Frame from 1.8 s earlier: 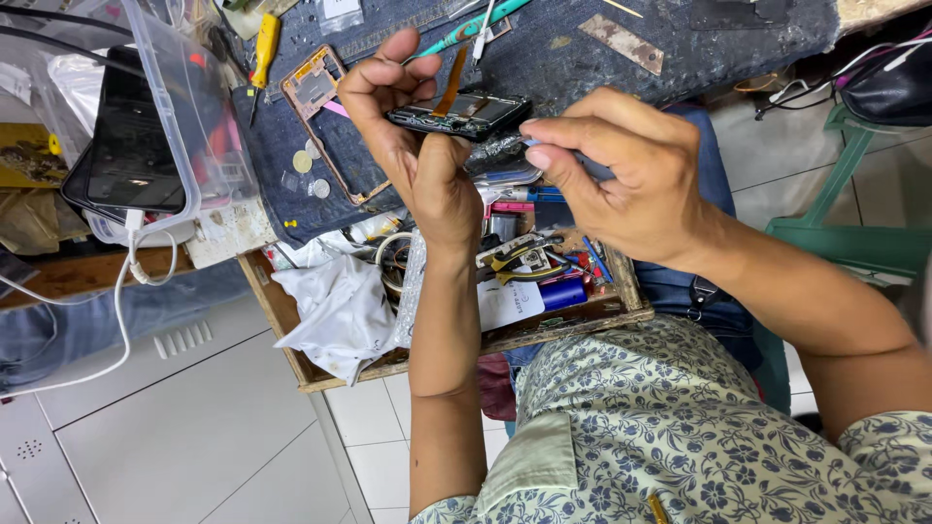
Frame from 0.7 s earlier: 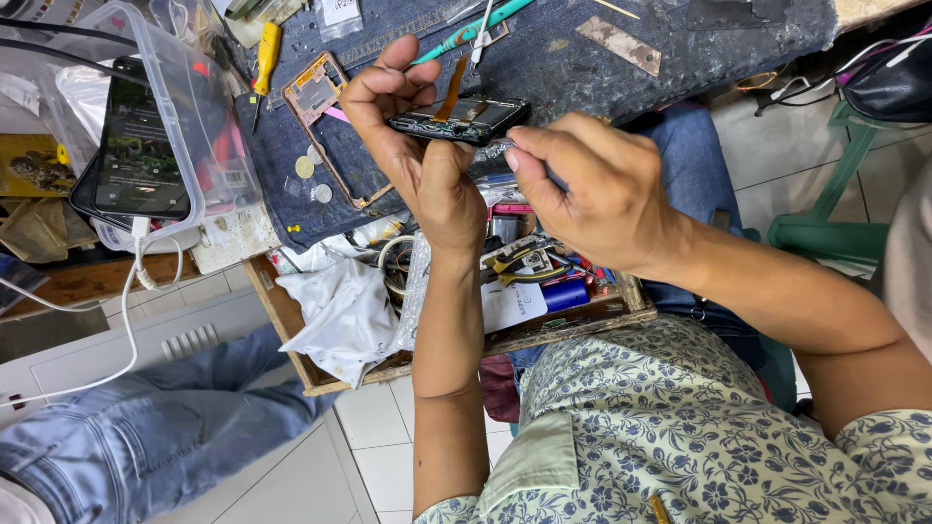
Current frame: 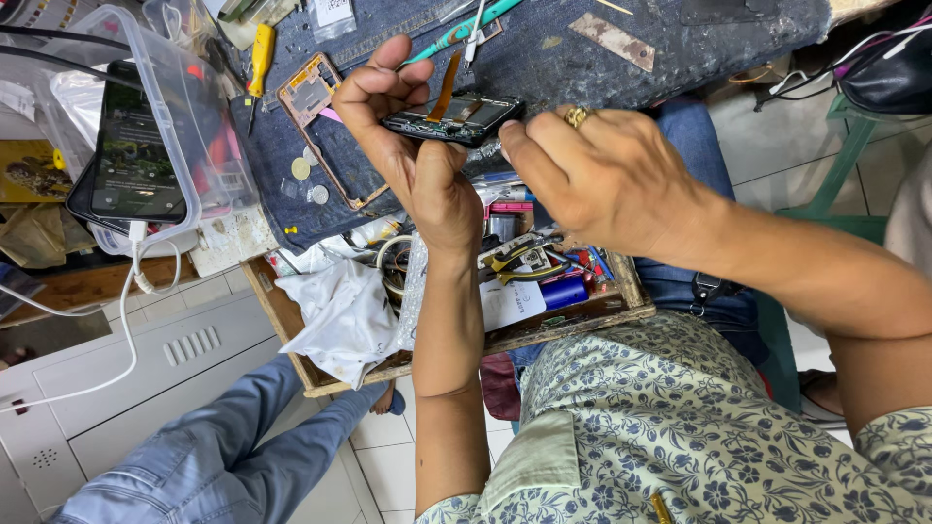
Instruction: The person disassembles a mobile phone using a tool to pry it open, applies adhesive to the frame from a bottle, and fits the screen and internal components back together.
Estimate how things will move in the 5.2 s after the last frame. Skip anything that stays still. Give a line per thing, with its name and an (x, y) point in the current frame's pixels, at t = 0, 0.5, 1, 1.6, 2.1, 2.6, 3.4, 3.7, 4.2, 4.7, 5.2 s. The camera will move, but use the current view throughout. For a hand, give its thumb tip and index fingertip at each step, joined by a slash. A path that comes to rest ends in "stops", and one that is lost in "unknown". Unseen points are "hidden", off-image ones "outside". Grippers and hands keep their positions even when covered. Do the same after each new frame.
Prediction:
opened black mobile phone: (454, 118) (449, 119) (455, 118) (455, 119) (456, 119) (454, 119) (436, 118) (434, 119) (426, 121) (434, 115) (438, 115)
left hand: (446, 148)/(397, 82) (445, 146)/(396, 76) (440, 144)/(398, 73) (441, 144)/(397, 75) (445, 143)/(400, 73) (443, 142)/(396, 73) (445, 137)/(398, 72) (450, 131)/(403, 71) (500, 130)/(446, 127) (497, 120)/(448, 127) (490, 125)/(454, 124)
right hand: (546, 179)/(517, 133) (528, 151)/(516, 131) (521, 151)/(524, 138) (527, 160)/(516, 143) (532, 153)/(519, 138) (537, 146)/(532, 132) (495, 138)/(469, 123) (494, 141)/(475, 129) (496, 127)/(481, 118) (487, 125)/(475, 109) (486, 122)/(480, 108)

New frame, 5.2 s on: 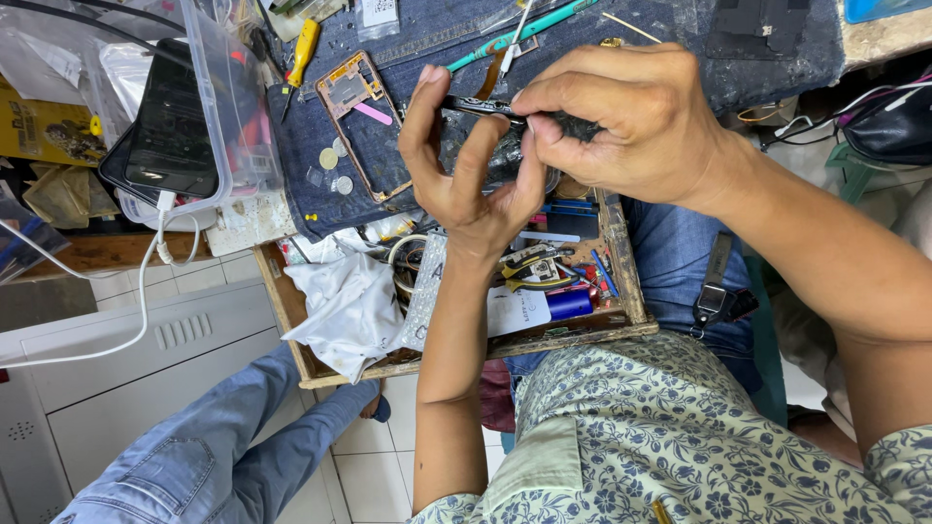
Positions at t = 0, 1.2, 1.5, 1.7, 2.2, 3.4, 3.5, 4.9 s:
opened black mobile phone: (484, 109) (508, 106) (502, 105) (491, 98) (482, 115) (475, 111) stops
thin grey pry tool: hidden (633, 139) (743, 48) hidden hidden hidden hidden hidden
black bottle with yellow nozzle: hidden hidden hidden hidden (763, 11) (621, 141) (621, 141) (613, 148)
left hand: (530, 124)/(500, 119) (518, 119)/(489, 123) (510, 117)/(478, 122) (483, 106)/(455, 108) (453, 116)/(427, 114) (461, 116)/(435, 116) (463, 117)/(436, 116) (496, 108)/(454, 107)
right hand: (533, 118)/(531, 104) (603, 129)/(587, 117) (637, 85)/(625, 66) (655, 53)/(650, 19) (665, 62)/outside (627, 166)/(594, 105) (631, 167)/(598, 103) (611, 180)/(595, 107)

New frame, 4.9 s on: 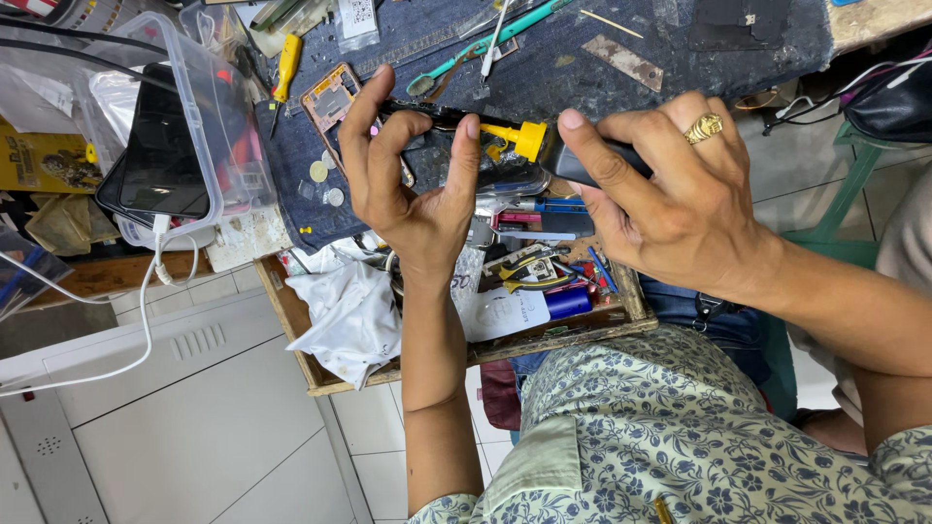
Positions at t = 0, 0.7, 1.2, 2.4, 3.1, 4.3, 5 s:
opened black mobile phone: (449, 118) (444, 118) (438, 115) (444, 127) (449, 132) (493, 164) (501, 168)
black bottle with yellow nozzle: (585, 156) (600, 154) (588, 152) (601, 171) (617, 68) (501, 91) (501, 91)
left hand: (470, 120)/(426, 122) (452, 119)/(412, 121) (449, 118)/(405, 112) (484, 135)/(386, 119) (500, 147)/(386, 104) (532, 190)/(467, 152) (553, 210)/(473, 201)
right hand: (587, 186)/(562, 119) (602, 187)/(573, 113) (589, 182)/(563, 113) (603, 192)/(598, 115) (644, 93)/(684, 18) (536, 185)/(517, 138) (531, 199)/(492, 161)

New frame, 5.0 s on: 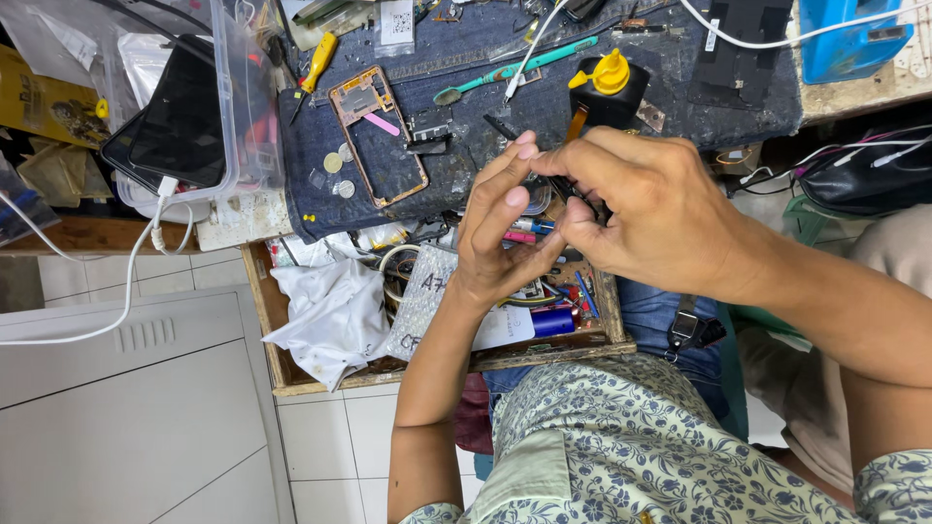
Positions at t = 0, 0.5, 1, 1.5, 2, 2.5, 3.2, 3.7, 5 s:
opened black mobile phone: (545, 170) (508, 160) (488, 163) (490, 157) (501, 175) (488, 159) (467, 147) (467, 140) (495, 140)
black bottle with yellow nozzle: (607, 92) (607, 92) (607, 92) (607, 92) (607, 92) (607, 92) (607, 92) hidden (641, 112)
left hand: (576, 219)/(522, 194) (565, 206)/(533, 199) (530, 205)/(543, 209) (560, 193)/(512, 211) (566, 203)/(473, 197) (536, 178)/(453, 137) (532, 179)/(451, 111) (497, 167)/(454, 107) (486, 157)/(465, 100)
right hand: (570, 202)/(541, 161) (555, 178)/(539, 127) (557, 164)/(546, 100) (557, 190)/(561, 130) (549, 215)/(550, 170) (543, 182)/(528, 145) (503, 151)/(470, 106) (489, 149)/(468, 95) (596, 134)/(638, 84)

